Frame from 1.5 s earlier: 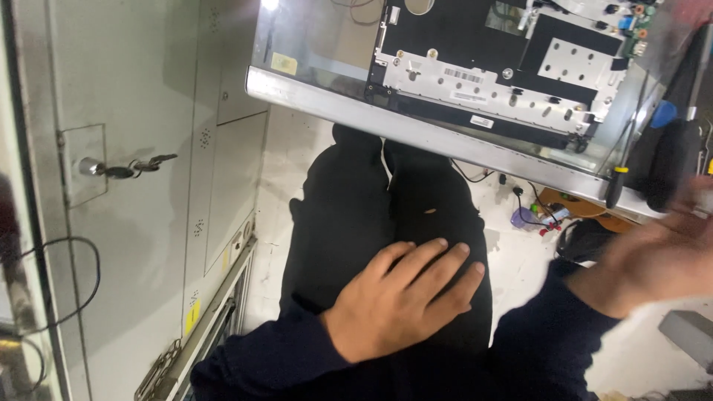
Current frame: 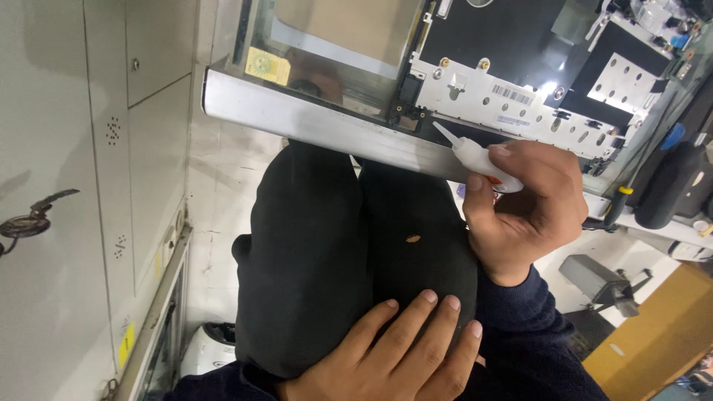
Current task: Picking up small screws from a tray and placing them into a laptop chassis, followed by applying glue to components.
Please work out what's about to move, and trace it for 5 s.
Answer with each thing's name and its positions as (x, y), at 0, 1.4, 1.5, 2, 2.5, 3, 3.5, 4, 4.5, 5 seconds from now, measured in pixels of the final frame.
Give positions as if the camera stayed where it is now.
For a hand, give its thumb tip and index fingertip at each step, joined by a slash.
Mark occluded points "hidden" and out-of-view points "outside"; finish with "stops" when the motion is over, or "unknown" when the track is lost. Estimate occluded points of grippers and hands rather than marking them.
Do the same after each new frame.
small white glue bottle: (481, 162) (500, 167) (508, 165) (487, 157) (481, 154) (481, 153) (503, 156) (533, 149) (509, 140) (509, 138)
left hand: (480, 357)/(476, 330) (481, 352)/(485, 331) (490, 373)/(487, 334) (504, 370)/(494, 328) (507, 368)/(495, 328) (510, 371)/(495, 328) (505, 368)/(500, 331) (488, 362)/(496, 339) (477, 379)/(484, 340) (479, 382)/(480, 339)
right hand: (482, 165)/(501, 159) (499, 174)/(526, 166) (513, 176)/(536, 164) (487, 158)/(507, 155) (483, 150)/(501, 151) (484, 150)/(500, 149) (500, 161)/(527, 153) (532, 157)/(573, 145) (507, 149)/(537, 141) (505, 149)/(567, 142)

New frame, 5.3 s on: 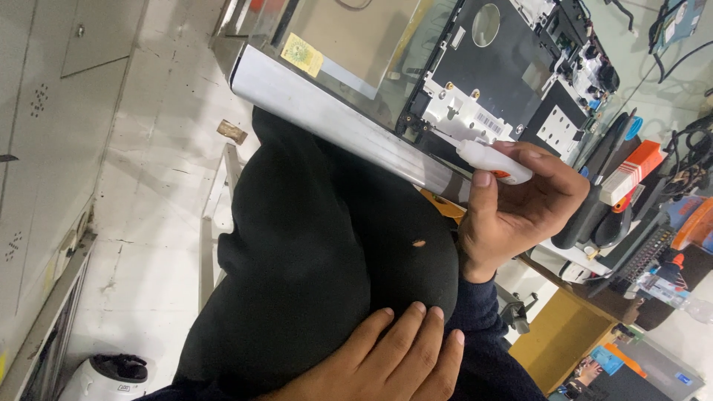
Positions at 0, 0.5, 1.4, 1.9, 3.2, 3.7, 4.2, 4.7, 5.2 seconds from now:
left hand: (454, 379)/(457, 341) (453, 379)/(456, 337) (450, 368)/(455, 334) (447, 369)/(456, 338) (453, 369)/(452, 336) (449, 368)/(452, 335) (449, 366)/(451, 333) (443, 354)/(449, 334) (454, 379)/(453, 337)
right hand: (485, 166)/(531, 164) (493, 169)/(545, 175) (484, 169)/(544, 176) (481, 167)/(541, 178) (484, 172)/(544, 186) (479, 174)/(540, 187) (480, 172)/(542, 186) (483, 174)/(541, 186) (493, 178)/(549, 191)

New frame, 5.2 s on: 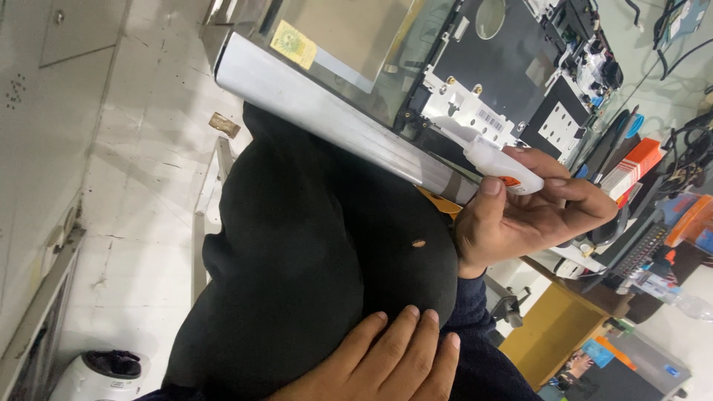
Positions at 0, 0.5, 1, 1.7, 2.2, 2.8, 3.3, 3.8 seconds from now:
small white glue bottle: (498, 164) (534, 180) (533, 173) outside outside hidden hidden hidden
left hand: (455, 387)/(454, 343) (468, 385)/(468, 342) (460, 344)/(476, 328) (489, 374)/(488, 338) (478, 360)/(485, 335) (496, 343)/(511, 323) (447, 376)/(463, 354) unknown
right hand: (499, 180)/(556, 193) (535, 194)/(578, 212) (495, 187)/(538, 207) (559, 232)/(593, 229) (623, 312)/(620, 308) (593, 264)/(604, 271) unknown

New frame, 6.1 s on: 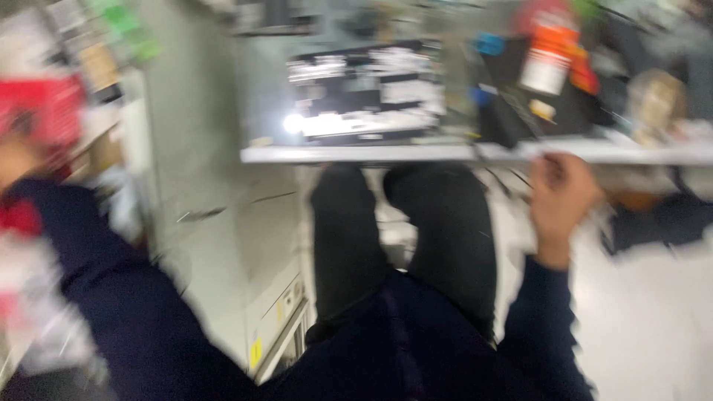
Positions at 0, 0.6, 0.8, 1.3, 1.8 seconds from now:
clear plastic tray of screws: hidden (33, 121) (77, 125) (263, 162) (351, 160)
right hand: (531, 165)/(539, 160) (434, 147)/(436, 141) (317, 161)/(317, 147) (303, 169)/(302, 138) (379, 143)/(368, 125)

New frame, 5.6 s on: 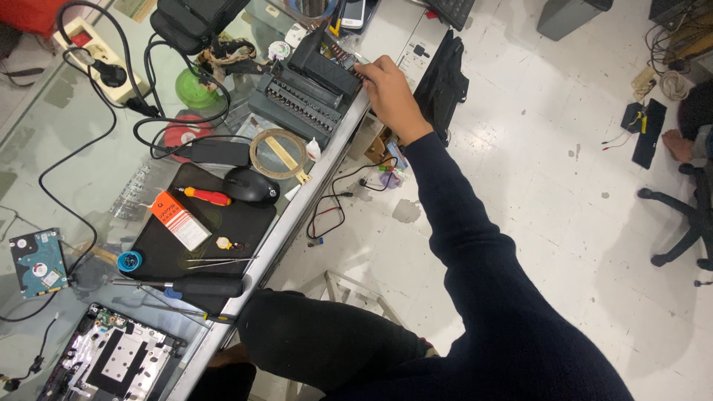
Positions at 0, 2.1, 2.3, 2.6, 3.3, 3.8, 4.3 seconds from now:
thin metal screwdriver bit: hidden hidden hidden hidden (363, 76) (324, 148) (285, 222)
right hand: (368, 80)/(355, 66) (364, 81)/(350, 62) (365, 82)/(351, 69) (365, 83)/(352, 70) (367, 83)/(357, 67) (384, 82)/(374, 72) (289, 208)/(268, 207)

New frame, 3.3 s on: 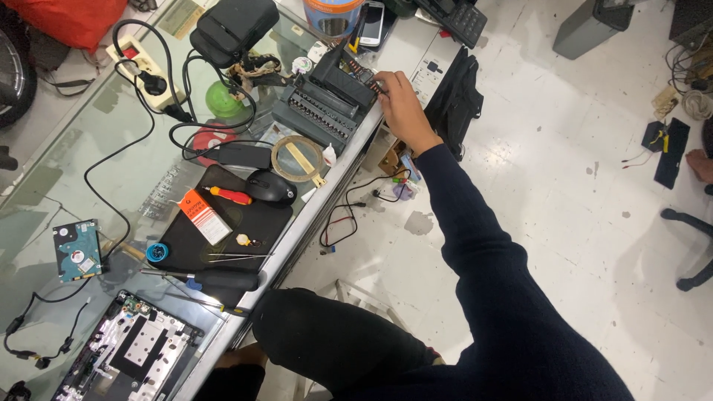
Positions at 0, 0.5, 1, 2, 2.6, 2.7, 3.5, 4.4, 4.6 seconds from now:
thin metal screwdriver bit: (380, 88) (342, 154) (302, 222) (288, 247) outside outside outside stops
left hand: (91, 380)/(64, 359) outside outside outside outside outside outside outside outside
right hand: (383, 95)/(375, 80) (400, 94)/(391, 85) (307, 209)/(287, 206) (274, 245)/(268, 244) outside outside outside outside outside

